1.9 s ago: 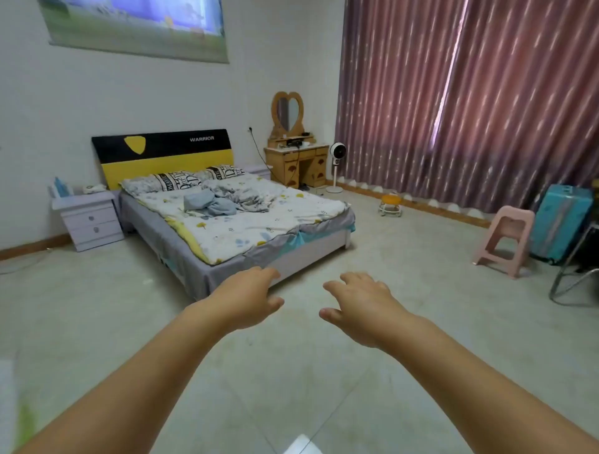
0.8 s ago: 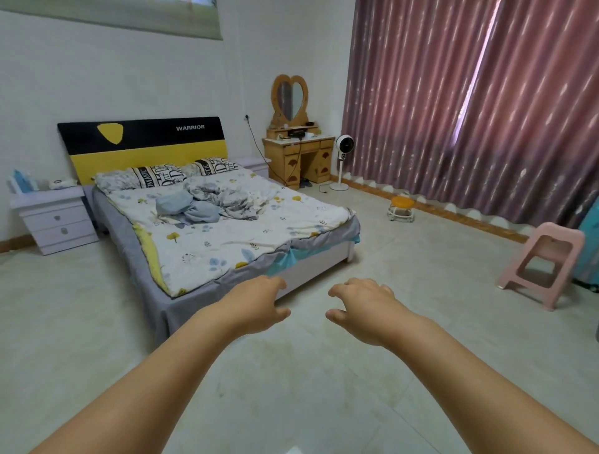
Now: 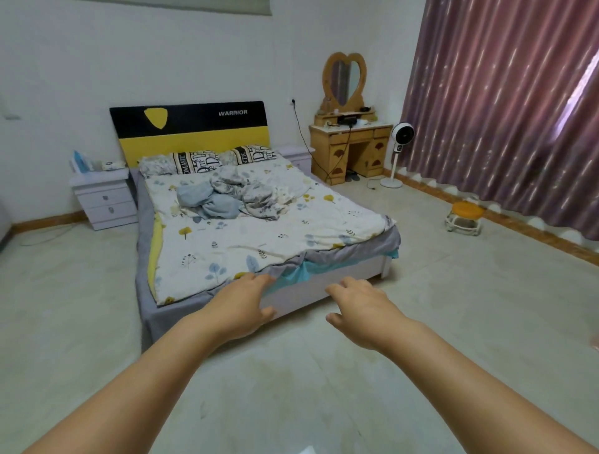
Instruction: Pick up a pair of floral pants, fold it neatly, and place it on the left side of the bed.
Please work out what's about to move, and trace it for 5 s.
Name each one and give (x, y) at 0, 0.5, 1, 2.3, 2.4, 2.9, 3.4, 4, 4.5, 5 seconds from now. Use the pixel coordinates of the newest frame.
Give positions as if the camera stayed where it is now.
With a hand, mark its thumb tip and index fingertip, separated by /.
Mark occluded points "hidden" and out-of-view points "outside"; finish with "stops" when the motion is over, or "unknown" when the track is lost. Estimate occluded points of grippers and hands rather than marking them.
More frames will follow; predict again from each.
left hand: (277, 305)/(277, 271) (284, 240)/(281, 226) (327, 213)/(318, 203) (287, 171)/(279, 167) (284, 169)/(276, 165) (262, 167)/(256, 166) (245, 170)/(242, 171) (249, 190)/(245, 190) (254, 204)/(256, 203) (259, 183)/(261, 180)
right hand: (324, 307)/(328, 288) (325, 238)/(324, 225) (356, 210)/(353, 208) (304, 164)/(301, 163) (299, 161)/(297, 161) (276, 162)/(275, 162) (263, 167)/(261, 167) (262, 186)/(260, 182) (269, 203)/(265, 202) (256, 179)/(262, 183)

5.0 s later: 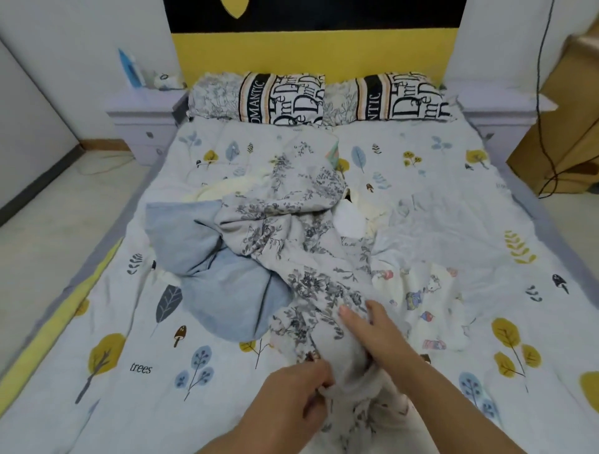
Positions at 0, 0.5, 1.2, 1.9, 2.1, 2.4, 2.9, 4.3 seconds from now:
grey floral pants: (316, 281) (309, 281) (330, 345) (363, 431) outside outside outside (320, 402)
left hand: (316, 398)/(332, 394) (270, 288)/(256, 275) (331, 336)/(336, 238) unknown
right hand: (335, 307)/(360, 296) (354, 354)/(320, 322) (491, 365)/(483, 326) unknown

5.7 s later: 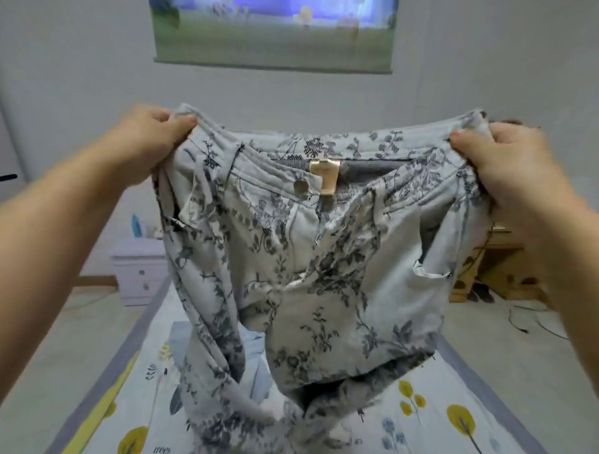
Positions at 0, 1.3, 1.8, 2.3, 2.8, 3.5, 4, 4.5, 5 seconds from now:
grey floral pants: (318, 271) (458, 422) outside outside outside outside outside outside outside
left hand: (194, 114)/(193, 138) (407, 336)/(406, 339) (428, 392)/(412, 379) (444, 414)/(453, 407) (455, 395)/(451, 395) (421, 429)/(419, 431) outside outside (205, 419)/(209, 402)
right hand: (449, 129)/(442, 151) (550, 412)/(544, 423) outside (499, 444)/(498, 431) (481, 411)/(485, 413) (441, 430)/(435, 421) outside outside/(305, 451) (313, 438)/(313, 412)

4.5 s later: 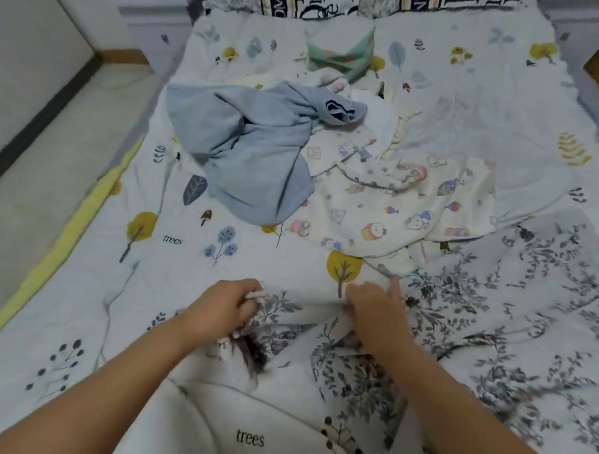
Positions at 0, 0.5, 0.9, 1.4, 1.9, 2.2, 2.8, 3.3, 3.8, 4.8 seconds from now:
grey floral pants: (431, 342) (406, 318) (415, 301) (359, 326) (368, 314) (345, 308) (361, 291) (370, 302) (402, 328) (408, 363)
left hand: (253, 308)/(258, 309) (194, 224)/(202, 202) (242, 311)/(255, 295) (164, 298)/(177, 292) (200, 285)/(196, 271) (187, 288)/(178, 293) (168, 315)/(160, 315) (224, 331)/(225, 307) (345, 383)/(340, 351) (219, 422)/(196, 445)
right hand: (352, 299)/(348, 286) (364, 274)/(371, 240) (397, 344)/(392, 322) (457, 296)/(469, 291) (384, 242)/(385, 241) (412, 206)/(411, 207) (329, 360)/(323, 337) (317, 335)/(315, 315) (372, 447)/(384, 386) outside/(375, 444)

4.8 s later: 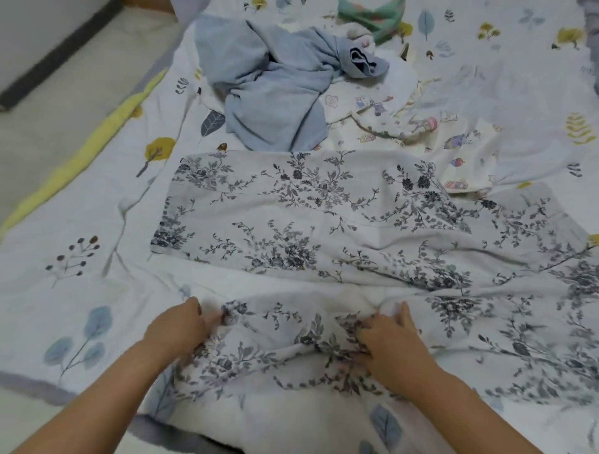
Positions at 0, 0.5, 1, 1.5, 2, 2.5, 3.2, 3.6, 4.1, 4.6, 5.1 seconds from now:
grey floral pants: (393, 276) (351, 266) (342, 264) (332, 265) (327, 275) (326, 267) (380, 267) (394, 276) (412, 281) (424, 242) (414, 241)
left hand: (220, 309)/(198, 325) (170, 280)/(160, 278) (161, 276)/(151, 279) (154, 328)/(136, 338) (158, 328)/(144, 303) (294, 319)/(300, 308) (505, 379)/(507, 350) (487, 369)/(498, 340) unknown
right hand: (346, 352)/(354, 340) (335, 272)/(343, 287) (293, 292)/(293, 273) (300, 417)/(284, 393) (268, 348)/(290, 335) (384, 379)/(375, 373) outside outside/(597, 330) outside (584, 235)/outside (568, 259)/(594, 265)

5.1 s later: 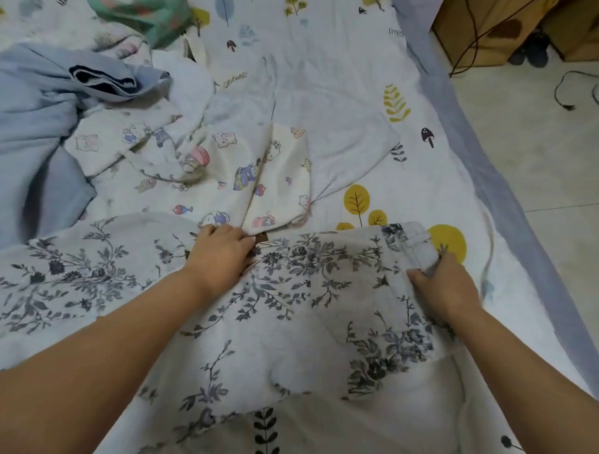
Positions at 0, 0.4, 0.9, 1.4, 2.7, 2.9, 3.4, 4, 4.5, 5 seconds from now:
grey floral pants: (229, 314) (247, 313) (283, 316) (290, 312) (182, 325) (144, 336) (48, 350) (93, 330) (84, 330) (24, 349)
left hand: (255, 249)/(253, 241) (264, 252)/(260, 242) (291, 274)/(287, 263) (323, 247)/(318, 223) (57, 409)/(73, 366) (31, 392)/(47, 369) outside outside outside outside
right hand: (407, 269)/(434, 266) (439, 259)/(450, 254) (499, 270)/(515, 280) (476, 268)/(513, 241) (139, 379)/(136, 351) (112, 412)/(101, 359) (14, 302)/(34, 308) (93, 250)/(105, 232) (79, 241)/(109, 232) (14, 251)/(39, 237)

